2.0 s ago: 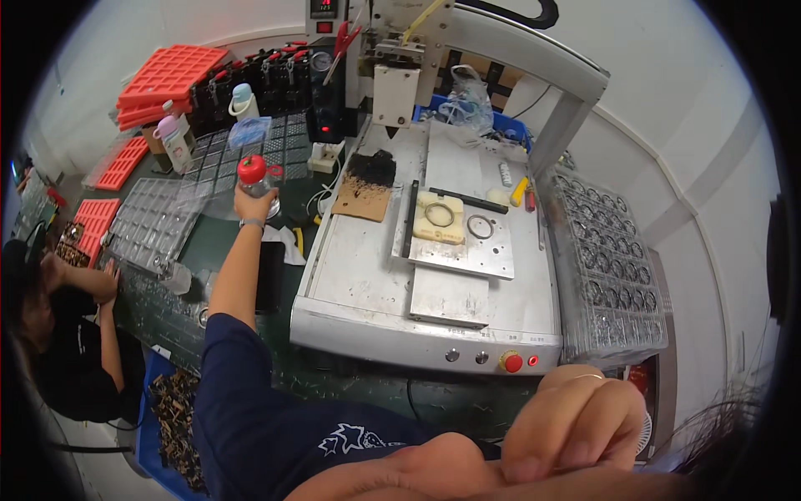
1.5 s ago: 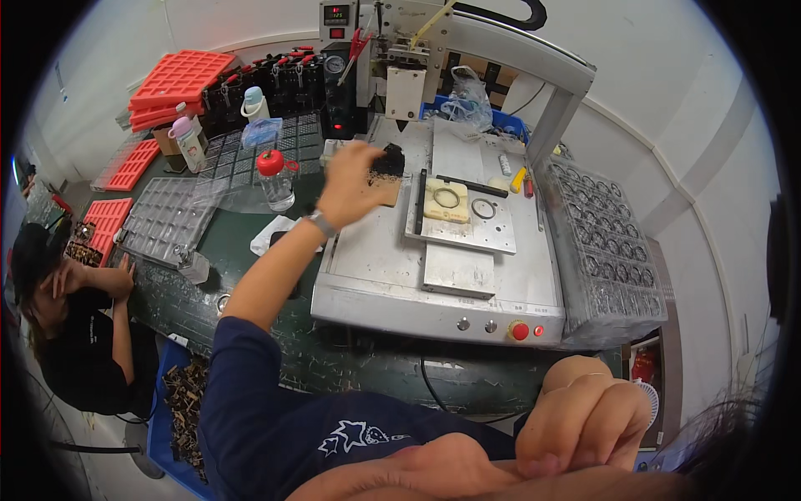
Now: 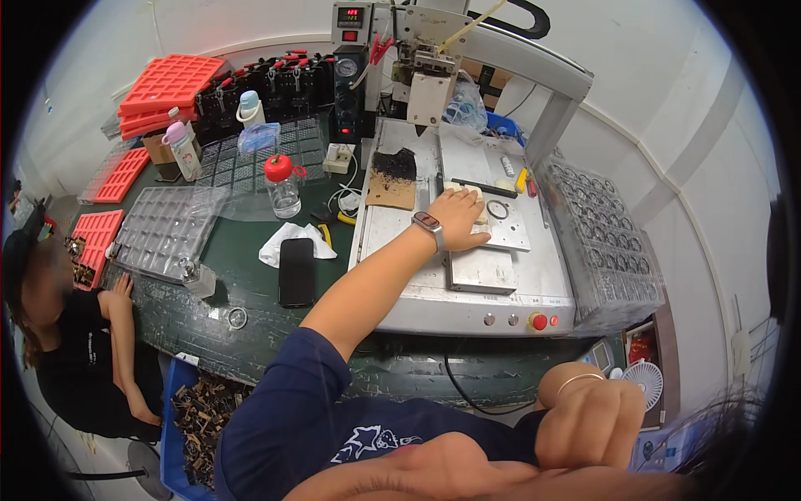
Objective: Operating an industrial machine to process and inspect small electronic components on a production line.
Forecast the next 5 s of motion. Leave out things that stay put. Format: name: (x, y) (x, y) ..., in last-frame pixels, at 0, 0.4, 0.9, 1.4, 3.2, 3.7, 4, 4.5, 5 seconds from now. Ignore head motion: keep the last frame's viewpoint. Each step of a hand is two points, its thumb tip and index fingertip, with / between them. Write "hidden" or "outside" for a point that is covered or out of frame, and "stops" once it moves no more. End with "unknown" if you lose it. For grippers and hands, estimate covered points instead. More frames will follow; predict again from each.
cardboard piece with black residue: (393, 180) (393, 180) (392, 167) (402, 171) (418, 158) (406, 142) (397, 165) (384, 186) (384, 186)
dark metal ring: (497, 209) (497, 209) (497, 209) (497, 209) (497, 209) (497, 209) (497, 209) (492, 183) (484, 180)
left hand: (483, 237)/(478, 202) (484, 244)/(472, 201) (409, 184)/(383, 157) (416, 196)/(383, 157) (427, 173)/(376, 154) (414, 159)/(366, 151) (410, 186)/(372, 150) (495, 467)/(550, 443) (556, 429)/(580, 410)
right hand: (599, 476)/(597, 463) (466, 347)/(482, 313) (461, 336)/(486, 319) (461, 335)/(488, 322) (459, 336)/(483, 322) (534, 348)/(558, 320) (537, 350)/(555, 321) (489, 185)/(491, 170) (477, 183)/(478, 173)

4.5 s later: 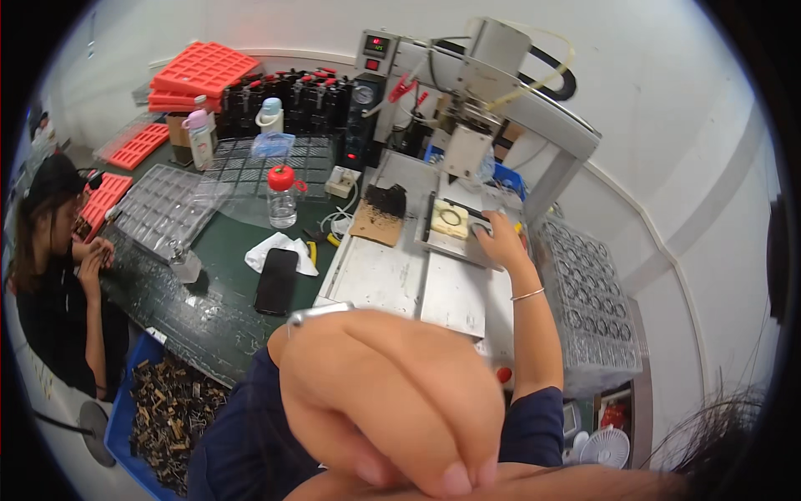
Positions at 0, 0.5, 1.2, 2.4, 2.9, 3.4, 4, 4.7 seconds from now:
dark metal ring: (451, 217) (451, 217) (451, 217) (451, 217) (451, 217) (451, 217) (451, 217) (468, 238)
left hand: (377, 482)/(440, 474) (475, 470)/(504, 455) (502, 454)/(526, 450) (464, 340)/(484, 310) (461, 344)/(484, 312) (461, 338)/(481, 308) (459, 341)/(482, 312) (453, 247)/(438, 209)

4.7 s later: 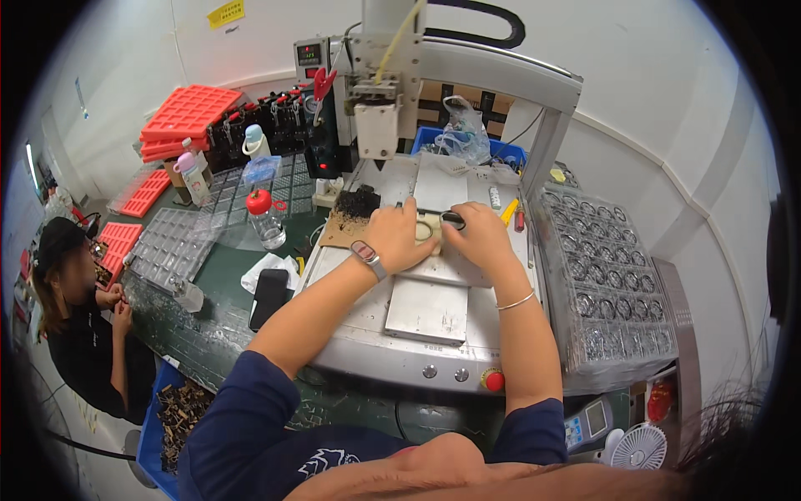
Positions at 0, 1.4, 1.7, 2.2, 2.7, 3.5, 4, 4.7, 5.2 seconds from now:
dark metal ring: (421, 230) hidden hidden (197, 335) stops
dark metal ring: (453, 218) (412, 246) (393, 240) (355, 230) (310, 218) stops
left hand: (431, 241)/(409, 202) (223, 313)/(185, 281) (223, 334)/(195, 309) (423, 323)/(435, 268) (452, 313)/(458, 277) (450, 313)/(452, 279) unknown
right hand: (447, 226)/(454, 212) (402, 253)/(413, 201) (398, 273)/(405, 224) (516, 412)/(538, 377) (486, 432)/(483, 405) unknown

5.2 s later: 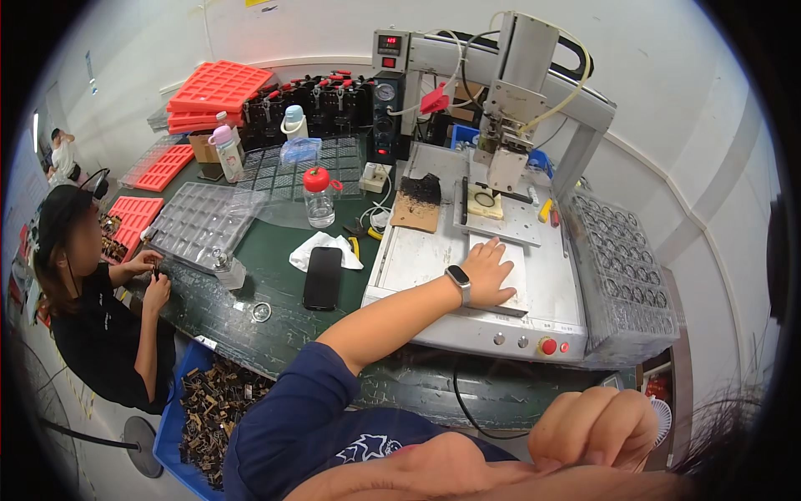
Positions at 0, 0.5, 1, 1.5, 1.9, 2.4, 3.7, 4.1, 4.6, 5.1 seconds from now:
stack of dark metal rings: hidden hidden hidden hidden hidden hidden hidden hidden (648, 247) (501, 236)
right hand: (618, 477)/(583, 437) (734, 419)/(723, 424) (565, 418)/(418, 404) (557, 479)/(442, 457) (588, 283)/(603, 277) (628, 269)/(635, 278) (629, 283)/(641, 290) (634, 227)/(639, 229) (636, 240)/(643, 237) (506, 241)/(498, 233)

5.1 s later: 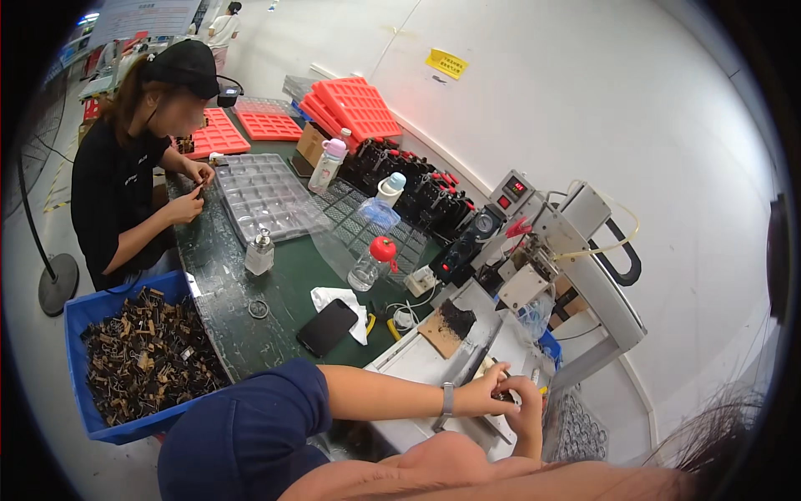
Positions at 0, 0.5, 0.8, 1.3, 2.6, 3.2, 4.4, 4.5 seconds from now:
stack of dark metal rings: (503, 393) (526, 389) (507, 397) (509, 398) (510, 398) (512, 399) hidden hidden
left hand: (511, 414)/(508, 366) (487, 430)/(497, 413) (487, 401)/(495, 378) (496, 377)/(507, 344) (282, 323)/(281, 294) (515, 403)/(522, 395) (508, 416)/(508, 413) (507, 417)/(507, 413)
right hand: (505, 399)/(504, 389) (530, 388)/(532, 384) (512, 392)/(514, 389) (520, 396)/(522, 393) (518, 395)/(519, 393) (514, 396)/(518, 391) (486, 407)/(497, 396) (486, 407)/(497, 395)

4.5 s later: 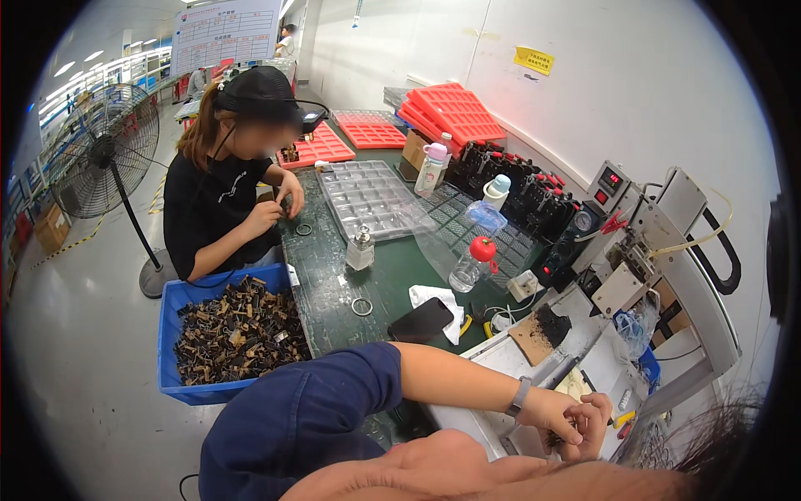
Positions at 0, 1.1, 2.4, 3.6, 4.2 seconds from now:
left hand: (576, 442)/(578, 438) (574, 430)/(586, 422) (585, 395)/(582, 412) (586, 398)/(583, 415) (589, 405)/(584, 415)
right hand: (557, 427)/(573, 416) (552, 424)/(580, 401) (559, 421)/(592, 398) stops

